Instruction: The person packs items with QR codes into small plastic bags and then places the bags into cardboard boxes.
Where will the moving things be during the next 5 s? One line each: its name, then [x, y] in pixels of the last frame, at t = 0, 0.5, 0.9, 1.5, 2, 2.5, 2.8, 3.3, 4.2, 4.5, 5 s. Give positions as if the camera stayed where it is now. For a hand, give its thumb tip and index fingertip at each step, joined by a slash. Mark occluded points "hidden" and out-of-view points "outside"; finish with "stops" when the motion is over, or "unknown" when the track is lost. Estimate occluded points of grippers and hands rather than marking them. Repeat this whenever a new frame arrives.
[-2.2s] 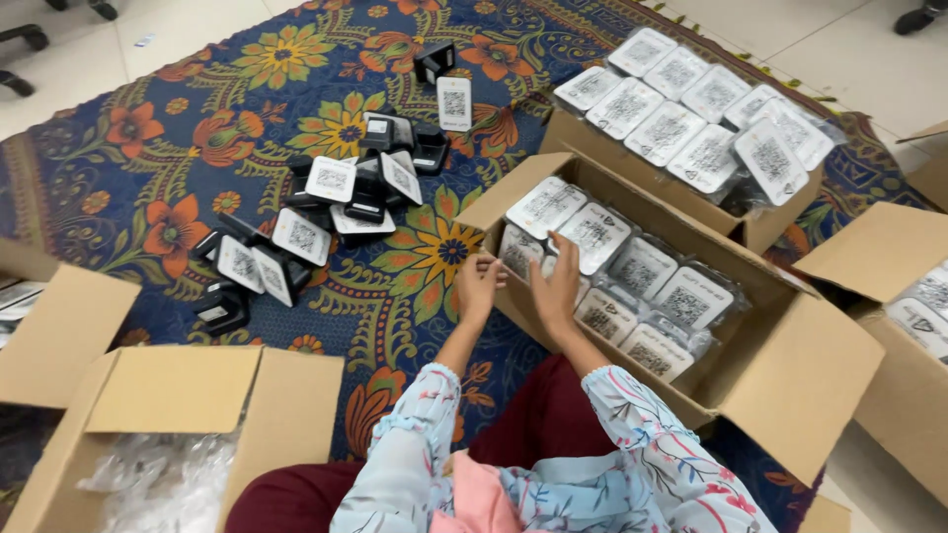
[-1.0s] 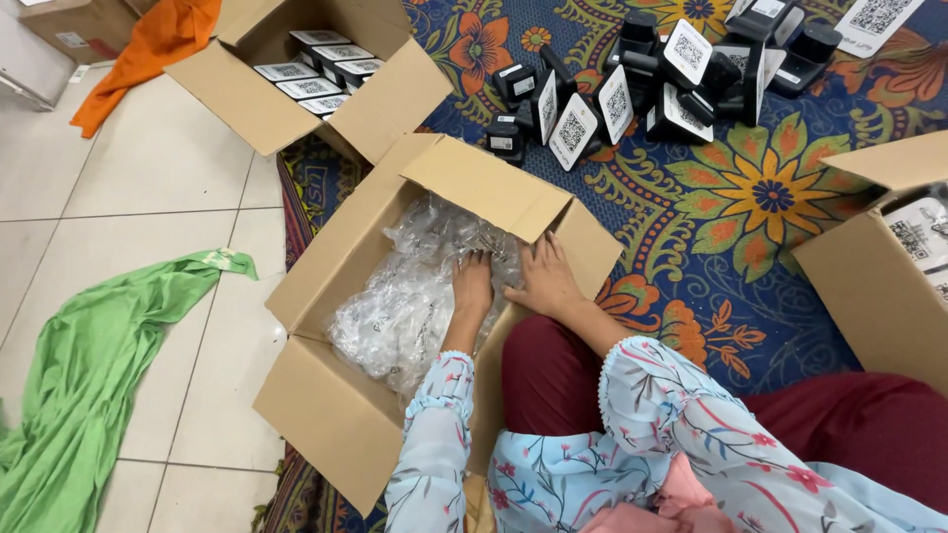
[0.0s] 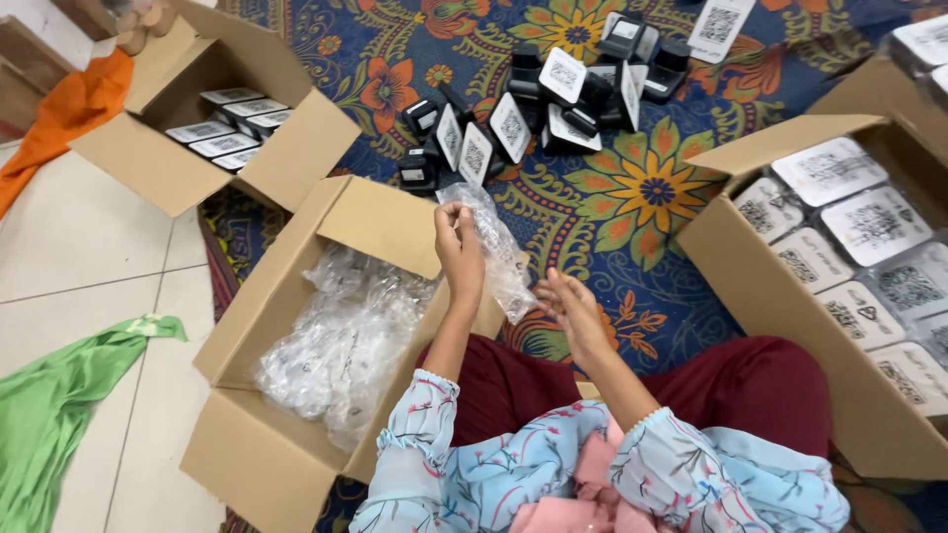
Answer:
clear plastic bag: [492, 249] [567, 262] [617, 282] [626, 262] [619, 276] [617, 247] [580, 289] [561, 249] [542, 249] [560, 285] [593, 307]
black stand with white QR code face: [474, 154] [474, 154] [474, 154] [474, 154] [474, 154] [474, 154] [474, 154] [474, 154] [528, 212] [625, 287] [677, 277]
left hand: [466, 210]/[467, 208] [529, 231]/[525, 230] [572, 240]/[557, 225] [559, 252]/[563, 262] [556, 244]/[552, 241] [545, 244]/[537, 243] [556, 248]/[544, 241] [525, 233]/[523, 233] [513, 262]/[518, 241] [526, 272]/[535, 256] [580, 277]/[595, 249]
right hand: [556, 273]/[547, 279] [620, 279]/[617, 282] [662, 250]/[655, 254] [701, 227]/[692, 222] [680, 228]/[676, 232] [587, 294]/[616, 249] [604, 276]/[608, 268] [577, 212]/[570, 205] [550, 216]/[554, 174] [637, 307]/[659, 280] [710, 316]/[714, 274]

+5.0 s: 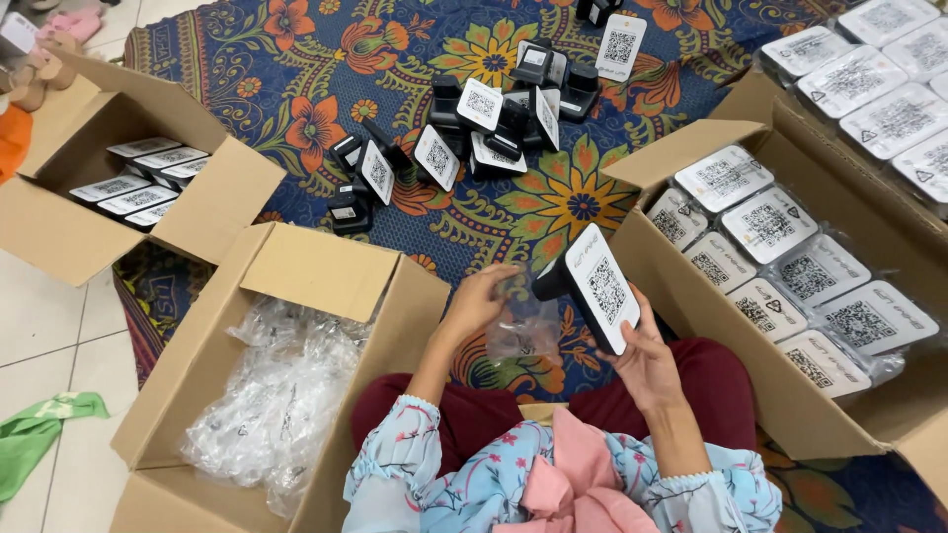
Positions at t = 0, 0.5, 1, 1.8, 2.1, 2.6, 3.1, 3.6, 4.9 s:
clear plastic bag: [523, 326] [514, 307] [510, 305] [528, 317] [532, 305] [531, 318] [537, 307] [527, 332] [815, 263]
black stand with white QR code face: [597, 289] [578, 321] [564, 345] [518, 313] [504, 327] [520, 341] [530, 338] [526, 345] [819, 266]
left hand: [507, 298]/[519, 270] [529, 320]/[549, 280] [531, 324]/[552, 287] [555, 372]/[570, 337] [533, 328]/[548, 293] [515, 283]/[517, 278] [503, 299]/[478, 263] [524, 304]/[526, 302] [772, 276]/[769, 266]
right hand: [624, 324]/[625, 283] [594, 343]/[603, 313] [576, 361]/[585, 321] [525, 322]/[526, 315] [545, 295]/[535, 286] [585, 315]/[578, 309] [585, 301]/[603, 271] [539, 305]/[538, 298] [840, 276]/[871, 268]

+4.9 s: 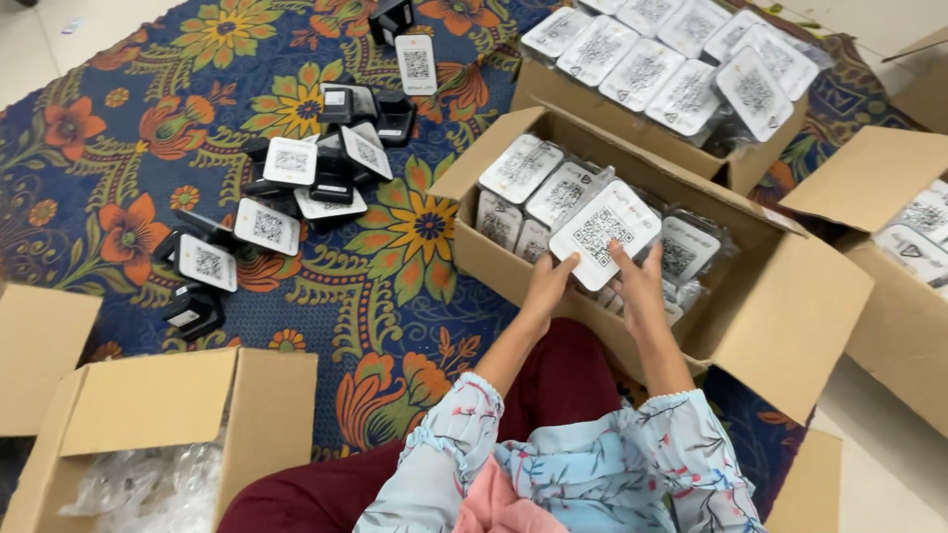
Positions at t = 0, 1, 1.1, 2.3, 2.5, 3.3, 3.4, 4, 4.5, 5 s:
clear plastic bag: hidden hidden hidden [98, 496] [171, 439] [377, 355] [383, 355] [387, 351] [381, 346] [311, 344]
left hand: [573, 254]/[573, 244] [482, 261]/[476, 252] [404, 276]/[398, 269] [52, 472]/[54, 471] [150, 408]/[160, 394] [317, 342]/[301, 322] [314, 346]/[293, 336] [387, 368]/[385, 357] [340, 369]/[334, 346] [264, 359]/[262, 351]
right hand: [615, 242]/[641, 224] [500, 250]/[521, 219] [415, 292]/[419, 263] [176, 505]/[121, 434] [207, 484]/[205, 394] [418, 340]/[409, 353] [419, 335]/[411, 349] [418, 329]/[409, 340] [432, 338]/[434, 323] [366, 347]/[364, 336]

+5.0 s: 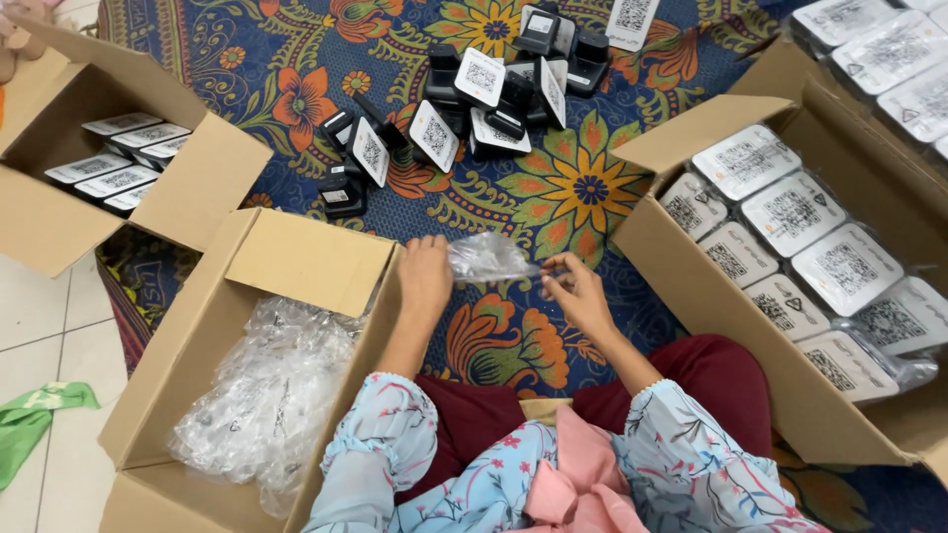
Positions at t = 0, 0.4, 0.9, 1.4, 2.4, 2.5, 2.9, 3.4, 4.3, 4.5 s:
clear plastic bag: [490, 258] [405, 234] [409, 241] [412, 247] [492, 287] [490, 286] [514, 301] [528, 324] [529, 297] [542, 301]
black stand with white QR code face: [342, 194] [342, 194] [348, 190] [436, 216] [519, 319] [527, 306] [601, 292] [564, 296] [536, 297] [544, 300]
left hand: [441, 256]/[442, 249] [387, 245]/[385, 234] [382, 243]/[385, 236] [385, 242]/[382, 239] [496, 231]/[489, 223] [495, 226]/[485, 226] [530, 236]/[526, 227] [549, 246]/[552, 241] [616, 290]/[621, 286] [613, 304]/[622, 291]
right hand: [545, 279]/[544, 269] [413, 204]/[414, 197] [342, 194]/[313, 179] [429, 235]/[416, 233] [549, 342]/[540, 309] [558, 332]/[551, 303] [630, 315]/[619, 291] [597, 305]/[592, 294] [589, 315]/[591, 296] [584, 312]/[588, 307]

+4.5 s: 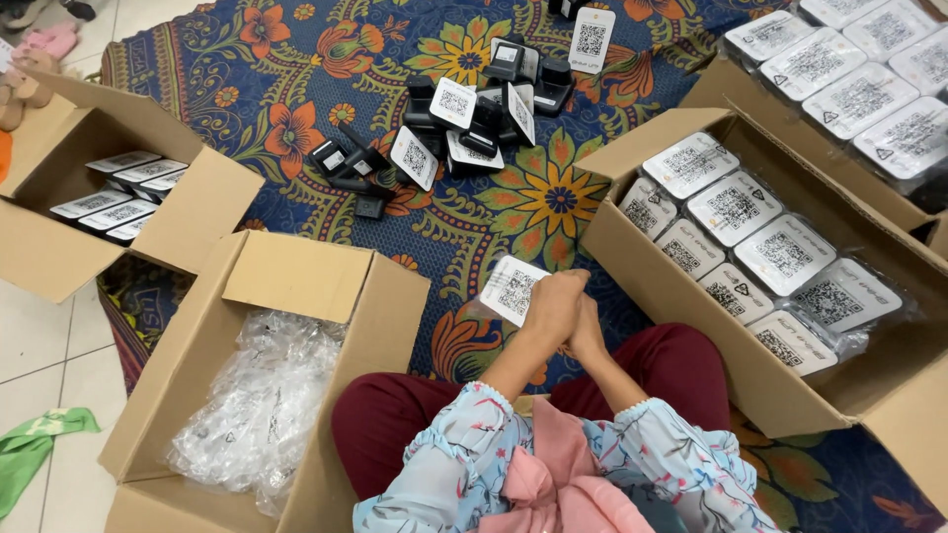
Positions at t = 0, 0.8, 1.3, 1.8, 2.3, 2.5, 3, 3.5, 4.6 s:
clear plastic bag: [511, 290] [539, 317] [546, 293] [543, 297] [547, 302] [558, 303] [556, 293] [818, 254] [912, 267]
black stand with white QR code face: [514, 290] [543, 327] [549, 316] [545, 313] [548, 315] [559, 310] [556, 292] [818, 254] [911, 267]
left hand: [575, 288]/[583, 276] [504, 285]/[512, 286] [489, 245]/[493, 222] [522, 272]/[531, 274] [529, 275]/[526, 256] [549, 293]/[549, 275] [529, 267]/[520, 268] [764, 289]/[754, 261] [794, 282]/[774, 259]
right hand: [553, 301]/[558, 297] [558, 276]/[551, 264] [608, 225]/[606, 216] [561, 276]/[554, 269] [544, 273]/[549, 265] [551, 276]/[554, 270] [582, 272]/[579, 283] [831, 265]/[862, 253] [859, 275]/[924, 259]

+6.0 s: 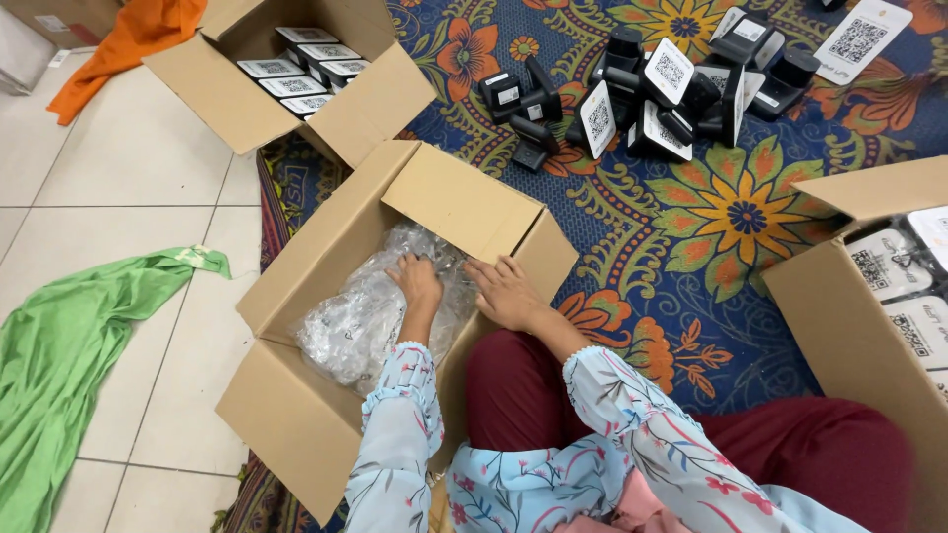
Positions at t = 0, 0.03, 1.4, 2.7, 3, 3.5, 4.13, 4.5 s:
clear plastic bag: hidden hidden [678, 282] [758, 331] [757, 289] [709, 280] [619, 237] hidden
left hand: [431, 279]/[428, 268] [431, 275]/[429, 265] [659, 245]/[672, 209] [707, 246]/[686, 231] [689, 224]/[684, 215] [778, 323]/[760, 278] [583, 232]/[586, 225] [581, 235]/[580, 221]
right hand: [479, 299]/[468, 264] [479, 298]/[468, 263] [699, 344]/[704, 346] [764, 330]/[733, 289] [870, 308]/[804, 265] [747, 289]/[713, 275] [657, 193]/[629, 198] [538, 133]/[558, 130]

